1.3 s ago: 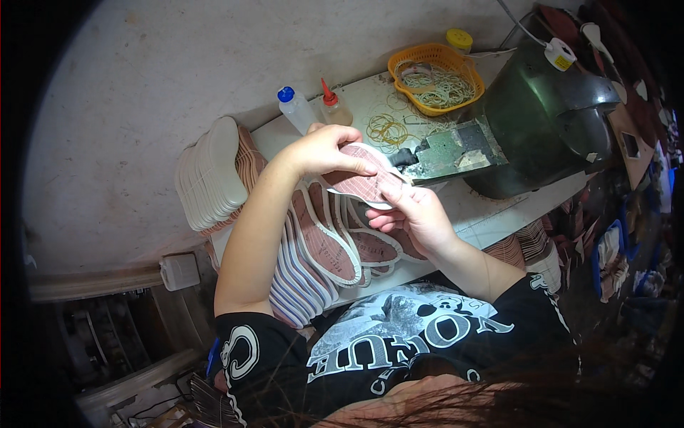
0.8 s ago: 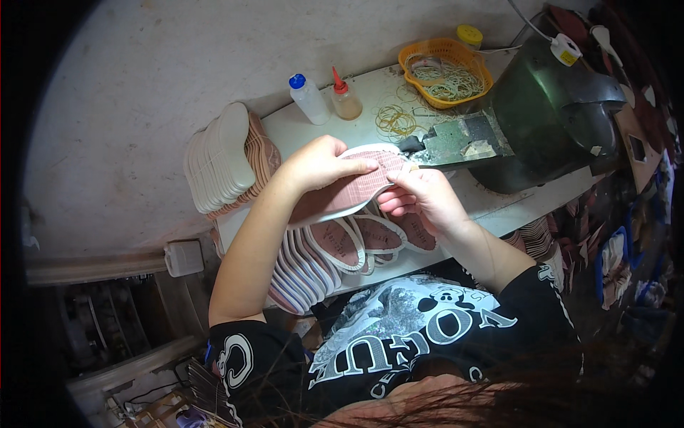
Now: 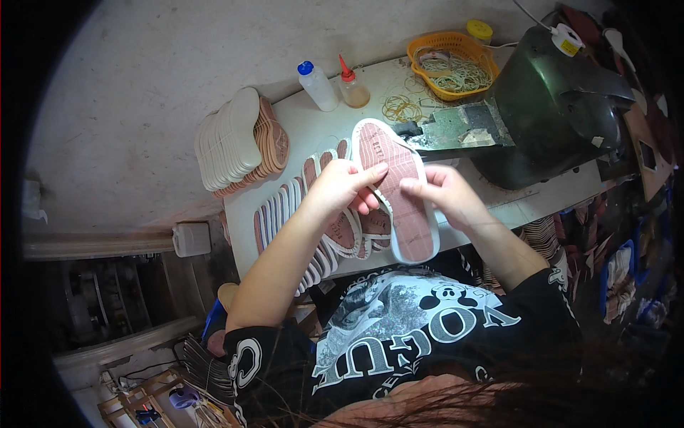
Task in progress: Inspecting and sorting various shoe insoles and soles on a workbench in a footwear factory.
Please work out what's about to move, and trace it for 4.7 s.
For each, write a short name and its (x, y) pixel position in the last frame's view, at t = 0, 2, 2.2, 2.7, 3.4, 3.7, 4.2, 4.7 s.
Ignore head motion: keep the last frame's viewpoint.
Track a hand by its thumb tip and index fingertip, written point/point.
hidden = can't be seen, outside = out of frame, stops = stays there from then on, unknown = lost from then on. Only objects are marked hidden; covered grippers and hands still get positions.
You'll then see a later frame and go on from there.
pink insole with white edging: (398, 190) (349, 172) (346, 191) (411, 197) (372, 164) (340, 202) (313, 222) (297, 220)
left hand: (387, 169)/(380, 190) (372, 160)/(357, 155) (379, 157)/(363, 166) (395, 151)/(376, 182) (355, 119)/(363, 129) (316, 184)/(352, 167) (265, 229)/(311, 178) (290, 222)/(291, 206)
right hand: (407, 187)/(400, 189) (402, 154)/(384, 166) (401, 150)/(388, 161) (419, 212)/(411, 212) (385, 186)/(370, 190) (371, 210)/(352, 217) (359, 264)/(343, 256) (351, 261)/(340, 270)

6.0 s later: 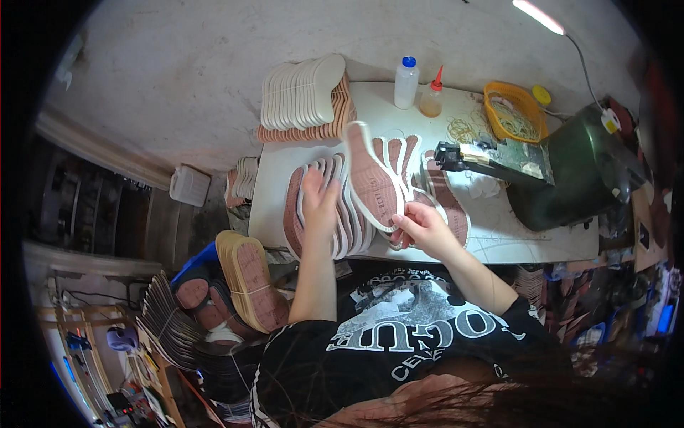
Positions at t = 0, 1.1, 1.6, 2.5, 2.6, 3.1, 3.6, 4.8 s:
pink insole with white edging: (372, 180) (394, 202) stops
pink insole with white edging: (293, 212) (409, 186) (469, 217) (447, 170) (452, 169) (457, 160) (434, 161) (442, 161)
left hand: (331, 183)/(314, 171) (418, 204)/(395, 168) (476, 217)/(473, 198) (447, 144)/(431, 132) (452, 143)/(433, 131) (450, 124)/(432, 122) (443, 150)/(431, 135) (453, 142)/(438, 127)
right hand: (397, 221)/(399, 230) (420, 233)/(423, 202) (480, 237)/(455, 207) (460, 215)/(451, 211) (463, 209)/(455, 205) (465, 202)/(452, 198) (457, 197)/(456, 192) (453, 192)/(441, 190)

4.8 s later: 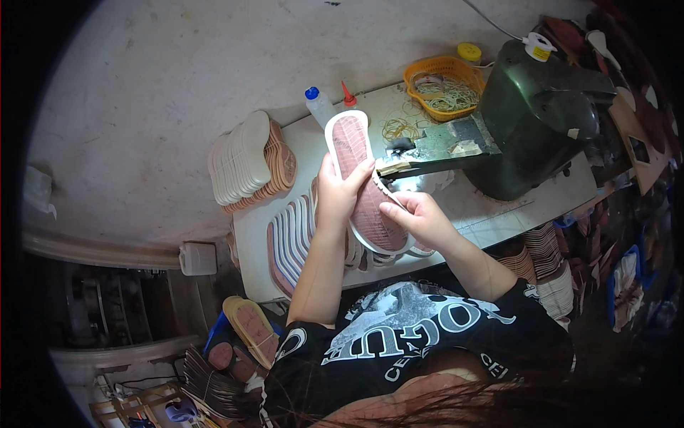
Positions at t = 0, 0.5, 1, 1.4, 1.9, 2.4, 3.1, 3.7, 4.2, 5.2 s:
pink insole with white edging: (366, 184) (381, 175) (377, 172) (371, 167) (359, 166) (356, 201) (389, 195) (379, 167) (377, 155) (364, 223)
left hand: (368, 162)/(354, 150) (375, 135)/(372, 136) (366, 132)/(351, 134) (378, 173)/(380, 144) (377, 161)/(357, 153) (378, 164)/(364, 185) (374, 170)/(366, 187) (361, 128)/(350, 151) (380, 155)/(377, 141) (386, 171)/(378, 186)
right hand: (384, 211)/(375, 212) (403, 179)/(389, 182) (388, 209)/(379, 214) (380, 184)/(369, 190) (386, 169)/(372, 184) (393, 172)/(385, 190) (402, 222)/(399, 224) (389, 205)/(383, 209) (386, 167)/(376, 178) (394, 164)/(385, 172)

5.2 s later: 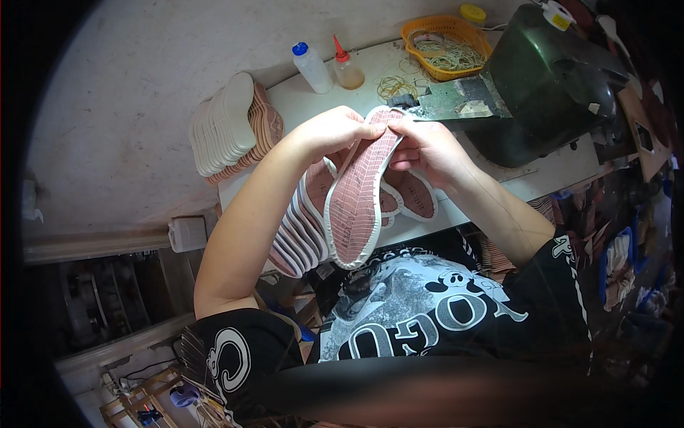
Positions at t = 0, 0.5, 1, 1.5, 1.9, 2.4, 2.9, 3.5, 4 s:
pink insole with white edging: (361, 187) (404, 184) (396, 145) (333, 174) (338, 196) stops
pink insole with white edging: hidden hidden hidden (261, 235) (271, 241) (351, 180) (380, 163) (366, 141) (384, 133)
left hand: (384, 129)/(376, 146) (386, 120)/(375, 149) (375, 87)/(361, 113) (252, 197)/(248, 202) (271, 230)/(239, 227) (356, 174)/(347, 152) (392, 163)/(375, 140) (360, 104)/(346, 101) (377, 93)/(363, 95)
right hand: (394, 122)/(383, 131) (398, 147)/(389, 152) (418, 147)/(402, 154) (345, 200)/(348, 156) (353, 241)/(346, 233) (380, 186)/(361, 189) (386, 198)/(386, 196) (399, 178)/(386, 177) (397, 182)/(388, 186)

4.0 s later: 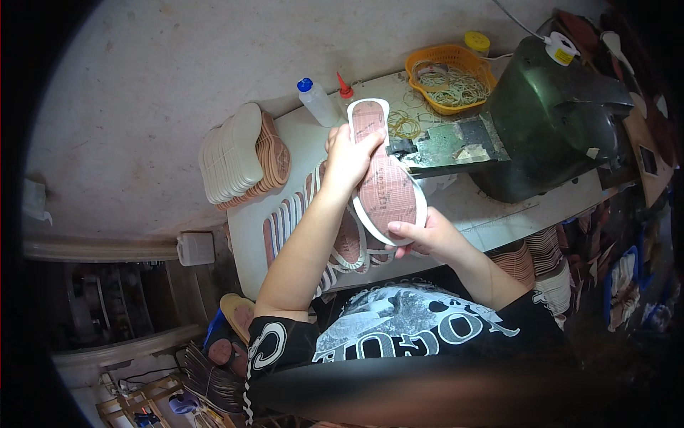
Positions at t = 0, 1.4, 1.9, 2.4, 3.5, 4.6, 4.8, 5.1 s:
pink insole with white edging: (383, 177) (355, 170) (356, 213) (387, 207) (374, 164) (397, 219) (404, 208) (395, 189)
left hand: (378, 133)/(366, 132) (366, 160)/(353, 157) (365, 168)/(357, 187) (378, 179)/(362, 194) (370, 157)/(378, 121) (384, 163)/(371, 188) (383, 159)/(365, 185) (376, 137)/(350, 161)
right hand: (393, 226)/(386, 228) (389, 170)/(370, 178) (377, 183)/(365, 190) (390, 182)/(386, 196) (383, 189)/(370, 193) (390, 192)/(380, 202) (418, 225)/(408, 221) (414, 195)/(402, 195)

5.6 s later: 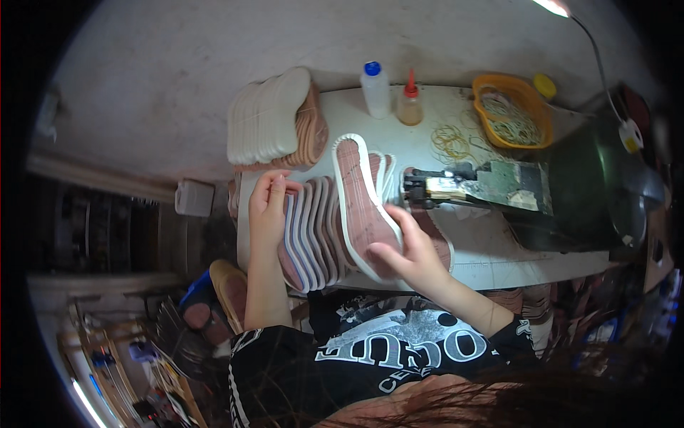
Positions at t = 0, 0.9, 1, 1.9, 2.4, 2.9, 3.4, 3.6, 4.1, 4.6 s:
pink insole with white edging: (363, 209) (371, 229) stops
pink insole with white edging: (286, 246) (295, 223) (340, 226) (398, 204) (429, 193) (429, 184) (418, 178) (413, 176) (385, 204) (434, 231)
left hand: (287, 180)/(297, 183) (317, 236)/(289, 199) (347, 239)/(334, 200) (418, 194)/(401, 165) (435, 147)/(419, 137) (433, 135)/(415, 130) (430, 178)/(428, 161) (430, 174)/(419, 159) (424, 175)/(405, 176) (434, 201)/(412, 211)
right hand: (383, 248)/(383, 220) (537, 286)/(511, 296) (418, 252)/(400, 253) (417, 253)/(411, 240) (449, 221)/(439, 206) (431, 238)/(413, 247) (439, 197)/(416, 203) (445, 190)/(419, 197) (448, 182)/(426, 190) (441, 220)/(429, 217)

